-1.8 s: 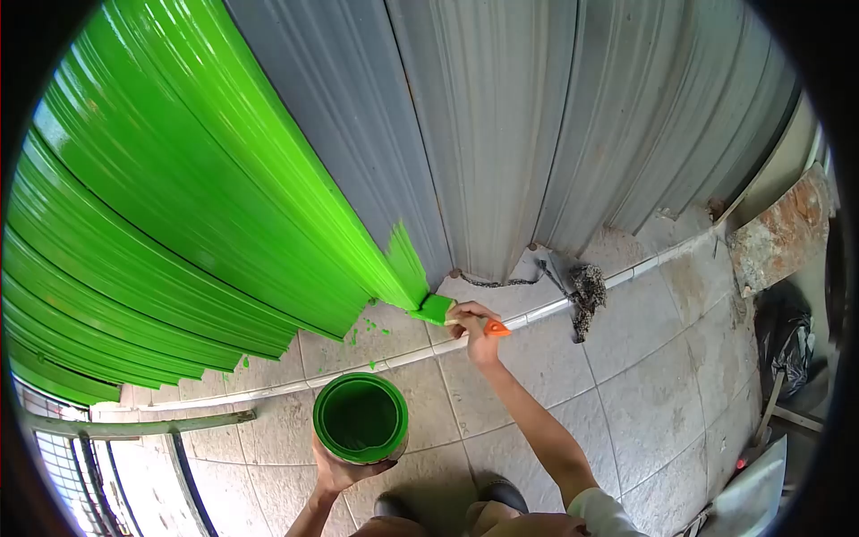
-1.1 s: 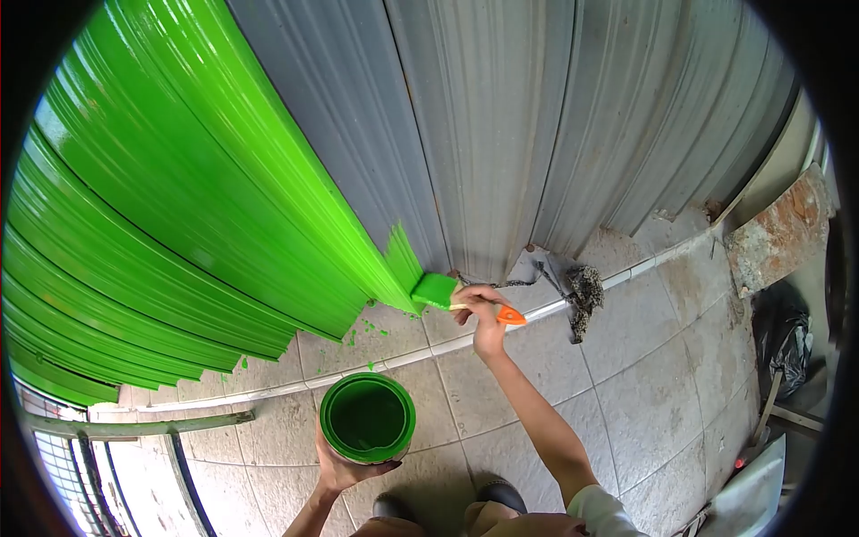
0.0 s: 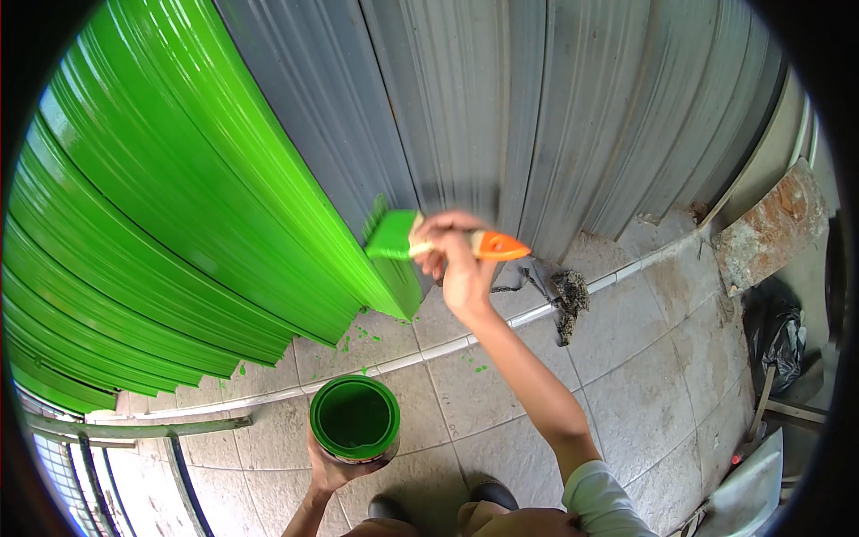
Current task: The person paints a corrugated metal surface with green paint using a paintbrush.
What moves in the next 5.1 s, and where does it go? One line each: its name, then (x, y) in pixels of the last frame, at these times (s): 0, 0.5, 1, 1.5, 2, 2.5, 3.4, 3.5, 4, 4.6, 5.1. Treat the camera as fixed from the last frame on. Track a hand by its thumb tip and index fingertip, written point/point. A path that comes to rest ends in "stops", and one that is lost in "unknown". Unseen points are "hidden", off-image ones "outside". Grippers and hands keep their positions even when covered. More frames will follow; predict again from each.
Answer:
open can of green paint: (354, 419) (358, 421) (363, 419) (350, 423) (344, 439) (356, 417) (357, 416) (356, 414) (353, 393) (355, 400) (361, 404)
paintbrush with orange-tipped handle: (440, 239) (457, 326) (434, 261) (415, 224) (425, 297) (423, 351) (394, 409) (397, 410) (435, 368) (467, 304) (450, 252)
left hand: (383, 464)/(345, 411) (386, 466)/(348, 411) (387, 464)/(349, 407) (378, 466)/(331, 407) (376, 483)/(321, 424) (383, 463)/(316, 388) (368, 438)/(316, 386) (368, 438)/(312, 385) (380, 431)/(315, 361) (381, 443)/(320, 372) (387, 447)/(329, 378)
right hand: (436, 231)/(421, 237) (460, 314)/(453, 319) (454, 263)/(436, 263) (425, 215)/(401, 213) (427, 292)/(419, 296) (437, 330)/(417, 345) (367, 408)/(380, 406) (372, 415)/(379, 402) (451, 354)/(429, 344) (474, 298)/(468, 291) (469, 250)/(457, 238)

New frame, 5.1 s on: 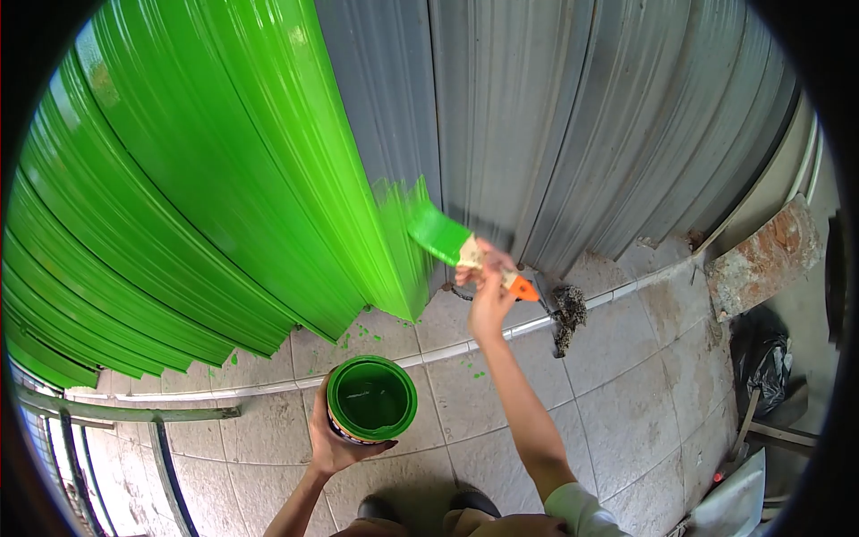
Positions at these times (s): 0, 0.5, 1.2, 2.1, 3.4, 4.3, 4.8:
paintbrush with orange-tipped handle: (471, 255) (471, 286) (468, 304) (469, 283) (432, 396) (418, 421) (487, 334)
right hand: (490, 255)/(478, 243) (478, 280)/(471, 275) (474, 300)/(469, 298) (482, 282)/(472, 274) (423, 398)/(421, 390) (449, 441)/(403, 422) (483, 352)/(489, 323)

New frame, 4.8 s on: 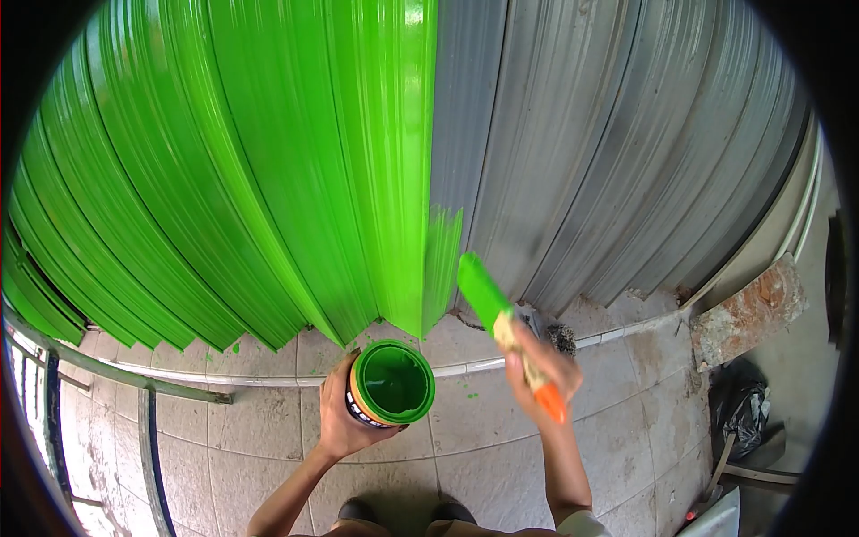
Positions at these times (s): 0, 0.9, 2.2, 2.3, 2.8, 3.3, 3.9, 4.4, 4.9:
paintbrush with orange-tipped handle: (509, 334) (474, 330) (488, 264) (471, 292) (467, 313) (472, 343) (477, 320) (482, 334) (469, 330)
right hand: (502, 349)/(512, 324) (471, 331)/(469, 316) (485, 272)/(487, 260) (468, 305)/(470, 292) (467, 313)/(465, 299) (470, 342)/(472, 331) (480, 318)/(474, 312) (485, 330)/(480, 325) (474, 330)/(467, 324)

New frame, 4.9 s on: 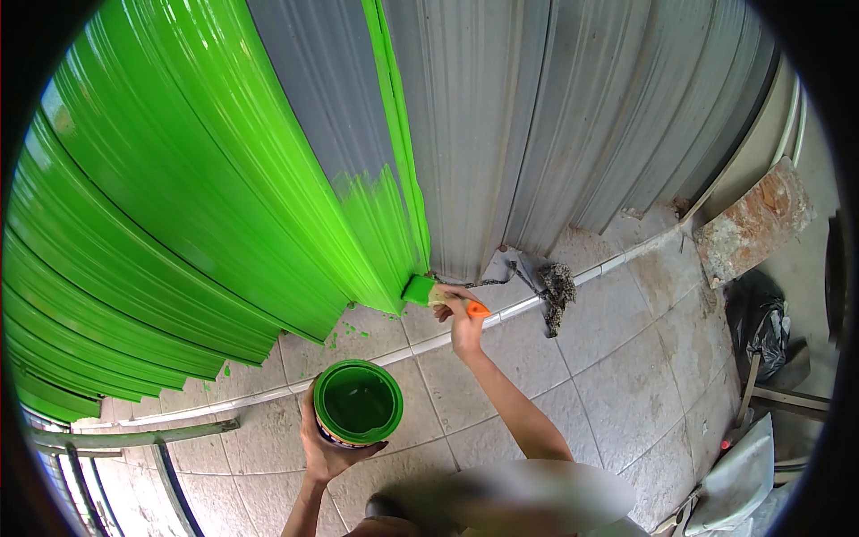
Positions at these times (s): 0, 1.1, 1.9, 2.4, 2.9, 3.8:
paintbrush with orange-tipped handle: (444, 297) (459, 293) (462, 293) (451, 250) (458, 234) (450, 200)
right hand: (450, 296)/(441, 290) (470, 290)/(460, 285) (467, 288)/(460, 286) (470, 253)/(456, 247) (464, 224)/(456, 220) (459, 206)/(451, 194)

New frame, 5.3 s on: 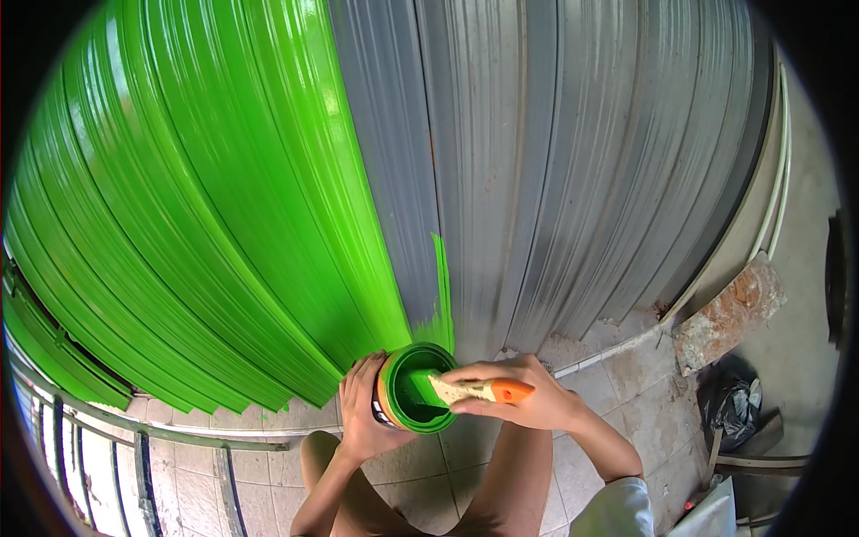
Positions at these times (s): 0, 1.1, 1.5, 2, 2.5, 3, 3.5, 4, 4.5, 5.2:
open can of green paint: (413, 389) (414, 380) (398, 393) (396, 394) (393, 397) (392, 393) stops
paintbrush with orange-tipped handle: (463, 389) (476, 354) (475, 336) (470, 343) (471, 314) (474, 267) (469, 326) (470, 334) (456, 198) (437, 52)
left hand: (424, 419)/(382, 357) (434, 416)/(388, 363) (419, 424)/(376, 372) (414, 427)/(373, 377) (414, 429)/(372, 380) (412, 423)/(371, 378) stops
right hand: (458, 409)/(449, 379) (494, 355)/(480, 348) (480, 336)/(473, 334) (480, 342)/(473, 340) (484, 318)/(475, 313) (482, 263)/(471, 257) (472, 317)/(465, 321) (476, 332)/(468, 333) (454, 204)/(448, 181) (419, 45)/(415, 30)

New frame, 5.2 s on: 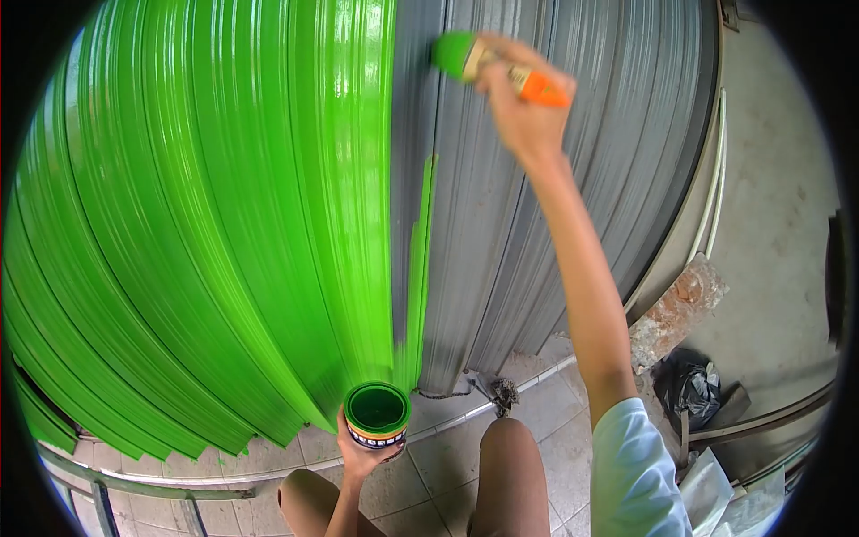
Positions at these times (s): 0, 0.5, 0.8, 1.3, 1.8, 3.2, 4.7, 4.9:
open can of green paint: (376, 415) (378, 414) (377, 415) (376, 418) (389, 421) (397, 428) (390, 421) (388, 421)
paintbrush with orange-tipped handle: (494, 70) (443, 327) (493, 52) (437, 348) (455, 383) (416, 420) (453, 361) (455, 304)
left hand: (400, 444)/(351, 403) (401, 444)/(351, 400) (401, 444)/(352, 401) (400, 445)/(350, 401) (403, 445)/(360, 403) (401, 442)/(374, 410) (413, 447)/(362, 407) (412, 447)/(361, 407)
right hand: (484, 60)/(477, 47) (441, 325)/(433, 312) (483, 47)/(471, 36) (438, 355)/(430, 340) (459, 372)/(447, 377) (403, 414)/(419, 419) (460, 359)/(449, 356) (458, 300)/(446, 301)

